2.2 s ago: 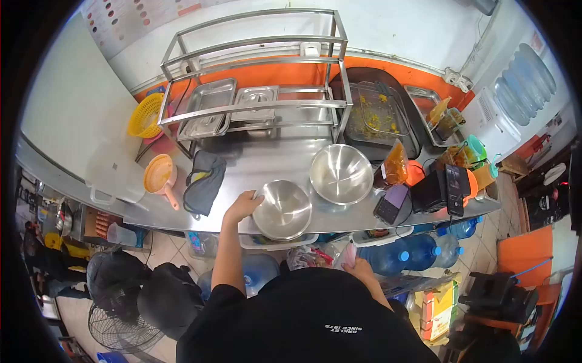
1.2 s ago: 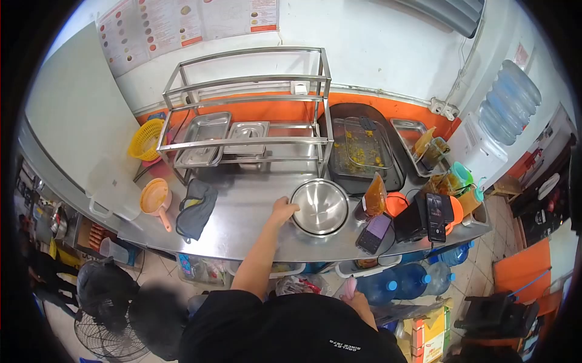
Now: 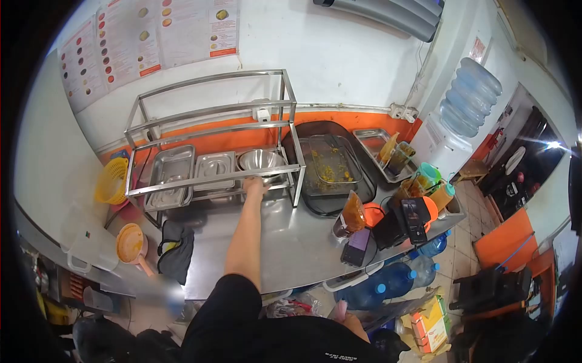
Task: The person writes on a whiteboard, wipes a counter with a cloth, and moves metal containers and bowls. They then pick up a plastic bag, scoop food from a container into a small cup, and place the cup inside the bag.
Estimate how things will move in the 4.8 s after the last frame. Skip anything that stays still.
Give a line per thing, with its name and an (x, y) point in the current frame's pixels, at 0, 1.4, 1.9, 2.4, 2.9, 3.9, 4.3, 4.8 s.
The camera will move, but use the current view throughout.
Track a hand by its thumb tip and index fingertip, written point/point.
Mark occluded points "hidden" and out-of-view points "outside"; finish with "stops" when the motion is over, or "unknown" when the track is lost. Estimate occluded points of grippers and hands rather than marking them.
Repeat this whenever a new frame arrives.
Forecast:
gray and yellow cloth: (176, 251) (176, 251) (176, 251) (176, 251) (176, 251) (176, 251) (170, 260) (215, 223)
gray and yellow cloth: hidden (294, 305) (306, 307) (318, 299) (311, 294) (259, 332) (238, 344) (230, 343)
pink pack of plastic bags: (338, 311) (255, 307) (283, 307) (299, 302) (287, 314) (247, 330) (220, 349) (214, 341)
left hand: (260, 169)/(258, 172) (244, 292)/(261, 295) (278, 295)/(290, 293) (296, 286)/(301, 285) (285, 300)/(298, 295) (237, 317)/(247, 316) (207, 340)/(216, 338) (203, 331)/(211, 331)
right hand: (333, 318)/(342, 315) (294, 296)/(295, 295) (320, 287)/(307, 290) (328, 287)/(324, 286) (311, 281)/(307, 278) (238, 280)/(241, 279) (161, 268)/(160, 250) (207, 224)/(209, 206)

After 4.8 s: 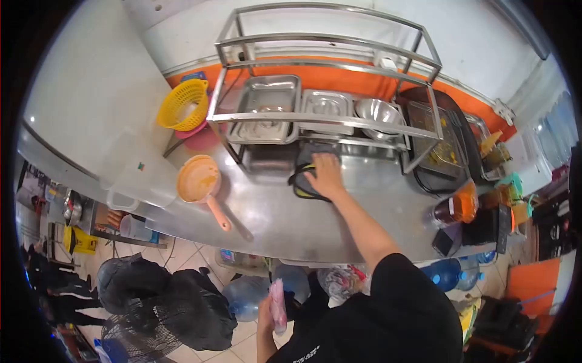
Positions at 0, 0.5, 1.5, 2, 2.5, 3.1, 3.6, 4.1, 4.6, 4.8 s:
gray and yellow cloth: (316, 171) (410, 233) (390, 233) (293, 161) (201, 224) (216, 202) (191, 203) (183, 223) (214, 228) (279, 192)
gray and yellow cloth: (296, 310) (326, 300) (330, 303) (308, 307) (310, 303) (301, 307) (294, 310) (300, 308) (298, 305) (294, 307)
pink pack of plastic bags: (277, 306) (308, 302) (315, 308) (290, 316) (294, 312) (289, 317) (278, 317) (288, 316) (283, 311) (274, 305)
left hand: (268, 294)/(277, 293) (301, 287)/(305, 292) (306, 294)/(313, 295) (279, 304)/(287, 304) (283, 301)/(290, 303) (274, 308)/(283, 307) (264, 310)/(273, 309) (274, 308)/(282, 307) (269, 301)/(279, 299) (261, 295)/(270, 296)
right hand: (307, 170)/(315, 150) (408, 228)/(421, 216) (391, 232)/(400, 217) (284, 156)/(290, 140) (197, 225)/(187, 215) (203, 202)/(206, 183) (184, 207)/(179, 192) (183, 232)/(174, 225) (210, 234)/(202, 224) (272, 194)/(272, 179)

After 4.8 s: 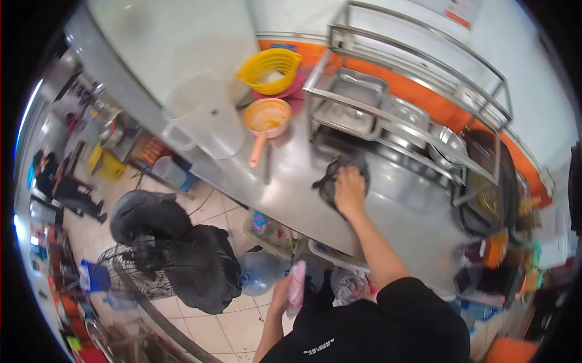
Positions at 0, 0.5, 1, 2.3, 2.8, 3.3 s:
gray and yellow cloth: (344, 181) (403, 243) (252, 181) hidden hidden hidden
gray and yellow cloth: (316, 295) (316, 290) (275, 262) hidden hidden hidden
pink pack of plastic bags: (296, 288) (298, 283) (262, 264) (327, 197) stops
left hand: (288, 274)/(296, 277) (291, 270)/(300, 273) (249, 255)/(259, 251) (458, 143)/(443, 136) unknown
right hand: (338, 181)/(343, 167) (397, 239)/(410, 228) (256, 175)/(255, 163) (520, 324)/(514, 323) unknown

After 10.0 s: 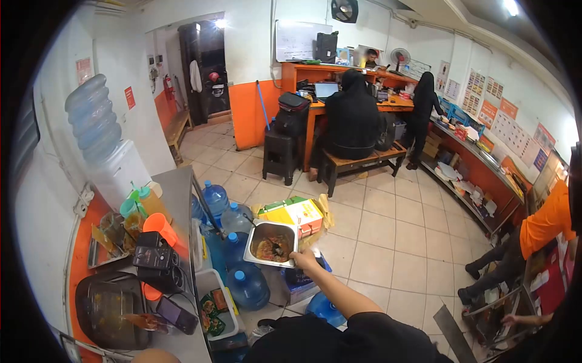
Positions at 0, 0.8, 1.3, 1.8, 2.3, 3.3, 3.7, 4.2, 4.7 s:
square steel container of sauce with a spoon: hidden hidden (213, 345) outside outside stops

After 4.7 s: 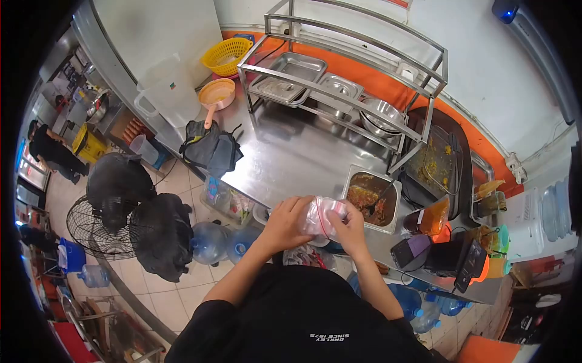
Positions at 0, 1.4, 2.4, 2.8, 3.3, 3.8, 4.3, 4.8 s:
pink pack of plastic bags: (323, 217) (260, 147) stops
single small clear plastic bag: hidden hidden (302, 199) (329, 224) (351, 238) (361, 237) (357, 225) (351, 235)
left hand: (310, 233)/(312, 196) (295, 190)/(299, 179) (300, 185)/(296, 187) (326, 219)/(321, 222) (355, 249)/(356, 222) (364, 245)/(364, 222) (361, 245)/(367, 236) (345, 229)/(343, 224)
right hand: (328, 210)/(331, 204) (309, 188)/(319, 184) (304, 197)/(304, 202) (329, 224)/(328, 227) (360, 241)/(362, 249) (372, 239)/(375, 236) (365, 241)/(367, 237) (360, 238)/(366, 235)

